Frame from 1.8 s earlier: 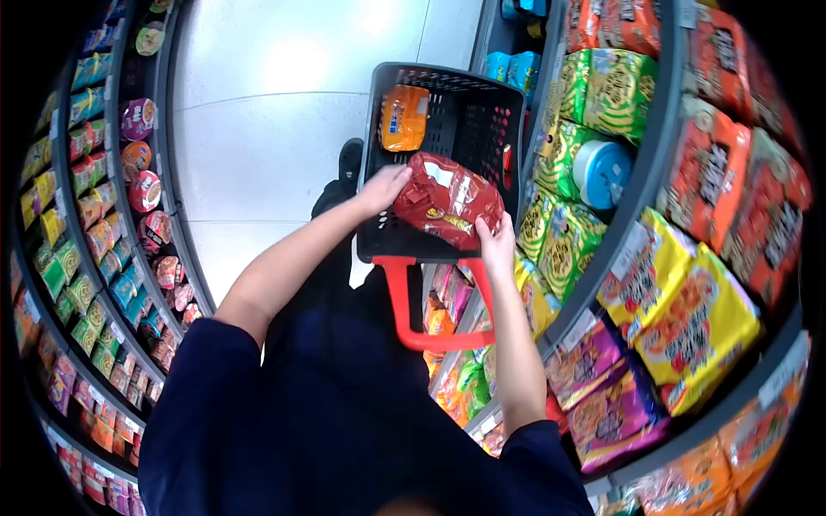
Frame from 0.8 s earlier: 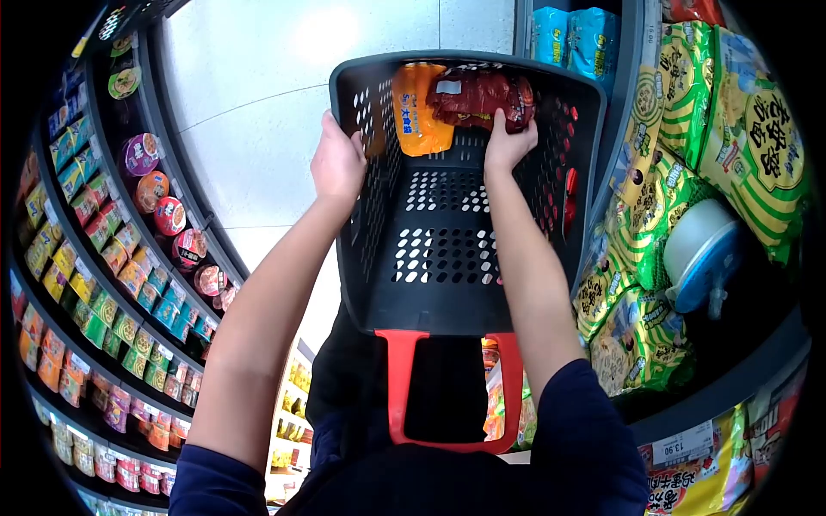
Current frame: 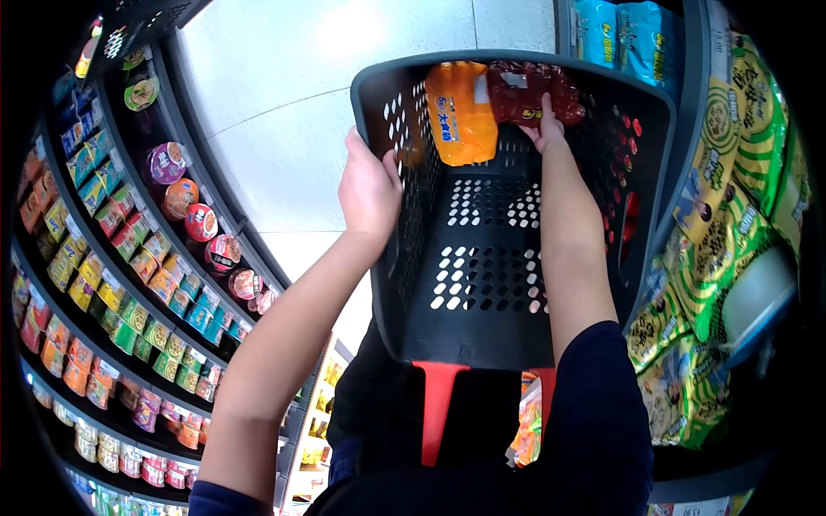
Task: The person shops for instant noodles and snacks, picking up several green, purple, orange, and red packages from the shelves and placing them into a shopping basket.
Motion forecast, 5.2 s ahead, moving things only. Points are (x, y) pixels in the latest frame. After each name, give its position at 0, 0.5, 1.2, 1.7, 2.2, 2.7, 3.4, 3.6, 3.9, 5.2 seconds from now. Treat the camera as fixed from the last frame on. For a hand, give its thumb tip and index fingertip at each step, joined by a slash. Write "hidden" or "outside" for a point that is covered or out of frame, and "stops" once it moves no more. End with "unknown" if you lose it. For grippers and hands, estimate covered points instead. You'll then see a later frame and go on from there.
black shopping basket with red handle: (506, 213) (500, 244) (494, 313) (503, 425) (503, 415) (500, 414) (493, 386) (493, 386) (493, 386) (498, 289)
dark red noodle pack: (529, 93) (525, 109) stops
small light green noodle pack: hidden hidden hidden (540, 440) (540, 440) (536, 445) (499, 462) (481, 499) outside (498, 277)
left hand: (389, 154)/(358, 131) (391, 154)/(362, 139) (432, 304)/(436, 284) (475, 478)/(454, 470) (473, 477)/(454, 465) (452, 486)/(457, 481) (467, 494)/(491, 496) (448, 501)/(494, 506) outside (401, 260)/(394, 267)
right hand: (544, 91)/(537, 105) (490, 205)/(504, 188) (540, 475)/(555, 460) (512, 462)/(520, 456) (543, 453)/(540, 438) (541, 456)/(544, 446) (495, 462)/(487, 464) (469, 501)/(457, 499) outside (511, 295)/(488, 253)

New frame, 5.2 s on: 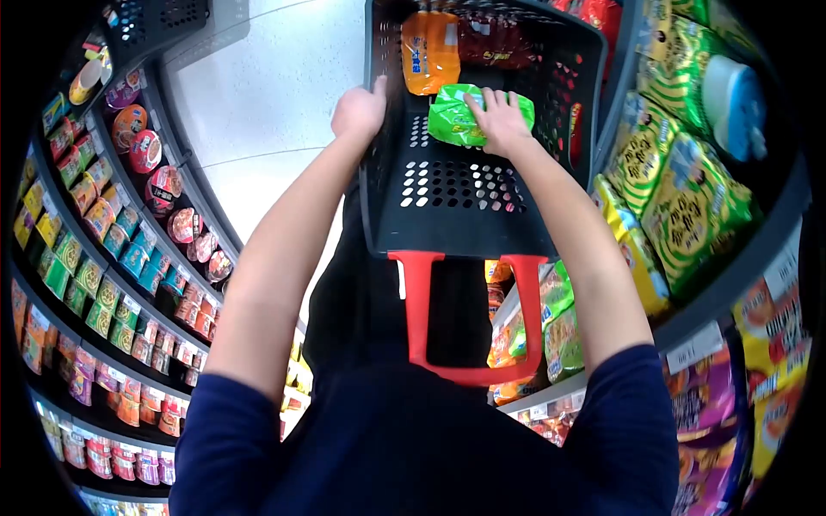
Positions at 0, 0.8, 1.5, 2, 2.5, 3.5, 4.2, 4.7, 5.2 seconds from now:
black shopping basket with red handle: (478, 135) (469, 133) (458, 133) (475, 126) (548, 189) (518, 30) (518, 30) (518, 30) (504, 9)
small light green noodle pack: (479, 116) (437, 107) (437, 108) (445, 54) stops
pink-purple noodle pack: (707, 477) (707, 477) (707, 477) (707, 477) (707, 477) (566, 498) (639, 400) (556, 42) (517, 48)
left hand: (384, 78)/(368, 102) (383, 81)/(375, 105) (381, 83)/(373, 109) (383, 122)/(361, 88) (491, 385)/(521, 351) (581, 471)/(597, 428) (564, 198)/(590, 206) outside outside/(362, 2)
right hand: (491, 143)/(468, 93) (435, 119)/(422, 95) (443, 128)/(457, 118) (536, 315)/(547, 288) (600, 478)/(610, 481) (551, 513)/(576, 499) (599, 483)/(765, 342) (539, 71)/(589, 36) (504, 68)/(540, 52)

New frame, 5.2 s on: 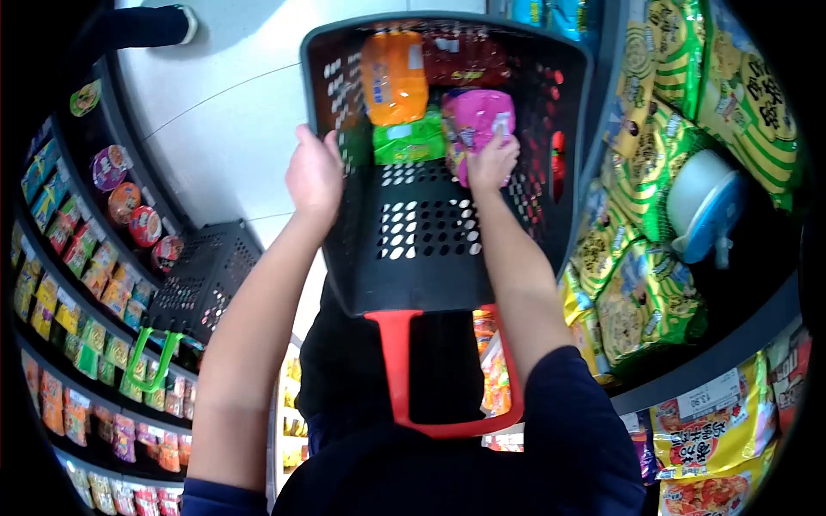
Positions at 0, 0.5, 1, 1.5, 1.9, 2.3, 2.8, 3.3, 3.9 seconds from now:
black shopping basket with red handle: (445, 168) (451, 165) (453, 171) (448, 168) (439, 179) (455, 157) (467, 112) (463, 72) outside
pink-purple noodle pack: (479, 132) (472, 122) (468, 121) (468, 121) outside stops
left hand: (332, 134)/(311, 140) (331, 132)/(309, 139) (329, 133)/(306, 140) (329, 133)/(304, 141) (315, 137)/(294, 142) (331, 111)/(310, 115) (327, 58)/(304, 62) (326, 21)/(302, 27) outside
right hand: (469, 149)/(505, 127) (454, 173)/(464, 154) (453, 142)/(459, 131) (451, 138)/(461, 122) (567, 198)/(592, 176) (571, 167)/(584, 167) (587, 128)/(601, 137) (600, 94)/(613, 104) (611, 19)/(628, 32)

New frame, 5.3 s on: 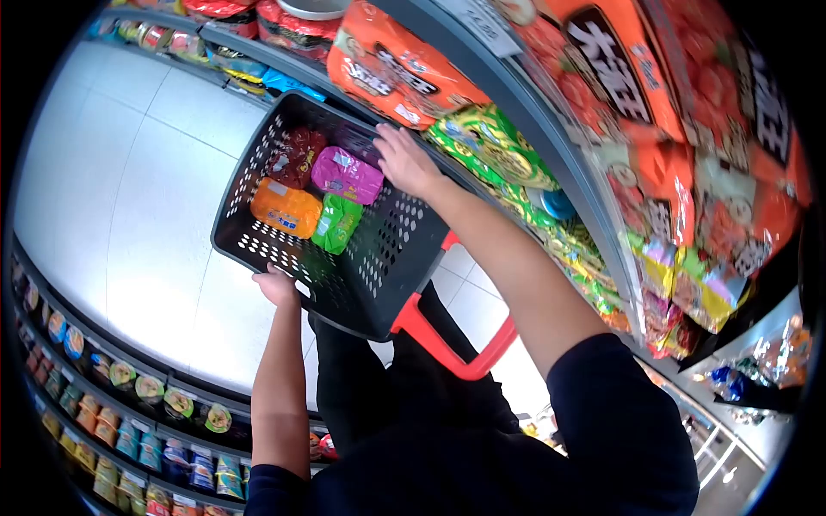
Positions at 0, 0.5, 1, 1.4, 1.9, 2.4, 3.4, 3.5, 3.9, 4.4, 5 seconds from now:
large green noodle pack with yellow swirls: (497, 144) (497, 144) (500, 166) (401, 258) (352, 247) (341, 233) (348, 231) stops
left hand: (270, 261)/(267, 271) (249, 301)/(253, 300) (308, 304)/(307, 297) (325, 296)/(336, 263) (338, 264)/(318, 267) (346, 260)/(331, 263) (422, 344)/(421, 331) (441, 353)/(440, 341) (500, 364)/(497, 344) (609, 396)/(614, 366) unknown
right hand: (379, 163)/(378, 144) (548, 182)/(548, 182) (528, 212)/(521, 215) (481, 276)/(472, 256) (370, 237)/(381, 222) (373, 238)/(377, 217) (621, 323)/(624, 312) (649, 330)/(653, 319) (731, 343)/(747, 324) (775, 387)/(786, 384) unknown

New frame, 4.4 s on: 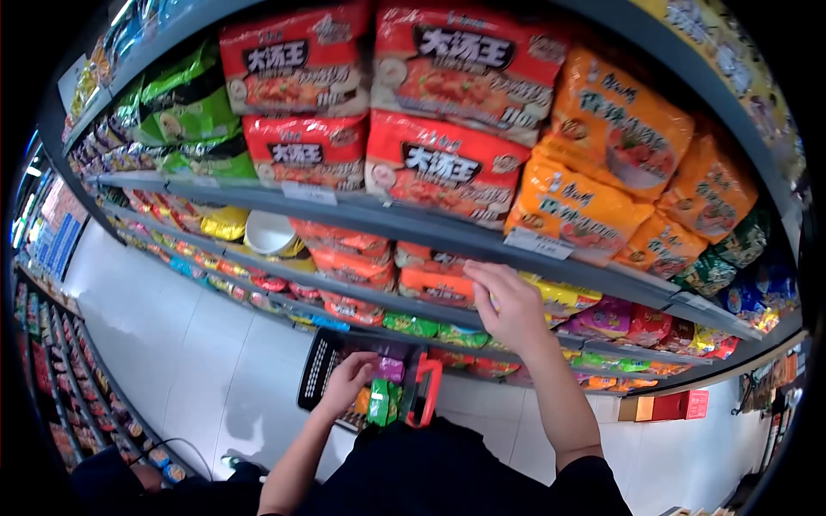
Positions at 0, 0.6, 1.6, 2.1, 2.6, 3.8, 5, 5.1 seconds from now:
orange spicy beef noodle pack: (619, 123) (620, 119) (645, 139) (597, 305) (386, 402) (336, 361) stops
left hand: (370, 366)/(375, 357) (432, 191)/(455, 168) (623, 148)/(571, 100) (487, 396)/(468, 347) (352, 427)/(340, 417) (335, 383)/(338, 388) (359, 420)/(360, 420) (360, 421)/(360, 421)
right hand: (481, 282)/(476, 268) (619, 113)/(641, 76) (613, 219)/(652, 179) (633, 405)/(657, 350) (387, 393)/(395, 382) (405, 377)/(399, 377) (406, 367)/(404, 369) (408, 366)/(407, 368)

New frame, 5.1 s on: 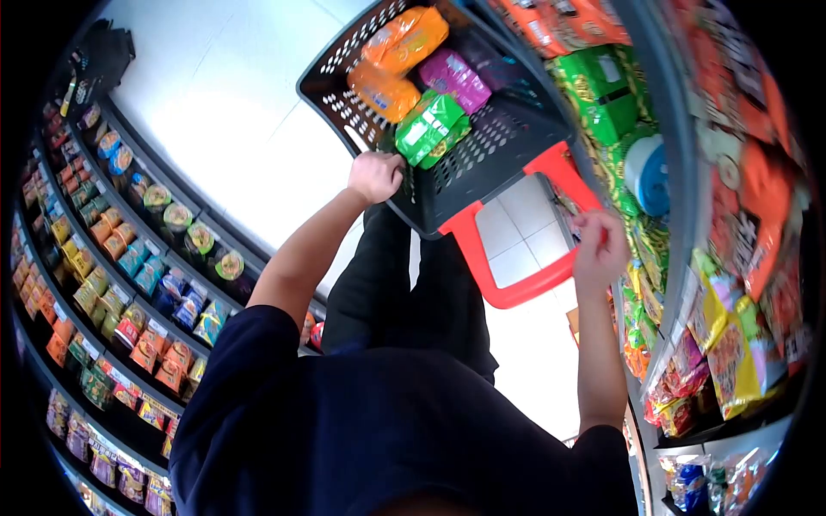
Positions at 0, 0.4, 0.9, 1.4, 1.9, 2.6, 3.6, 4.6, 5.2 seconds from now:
black shopping basket with red handle: (439, 114) (432, 98) (432, 98) (432, 98) (432, 98) (432, 98) (432, 98) (390, 66) (327, 10)
bright red noodle pack: hidden hidden hidden hidden hidden (370, 147) (335, 49) stops
left hand: (398, 170)/(396, 169) (487, 193)/(500, 185) unknown
right hand: (590, 218)/(587, 220) (595, 228)/(599, 234) unknown

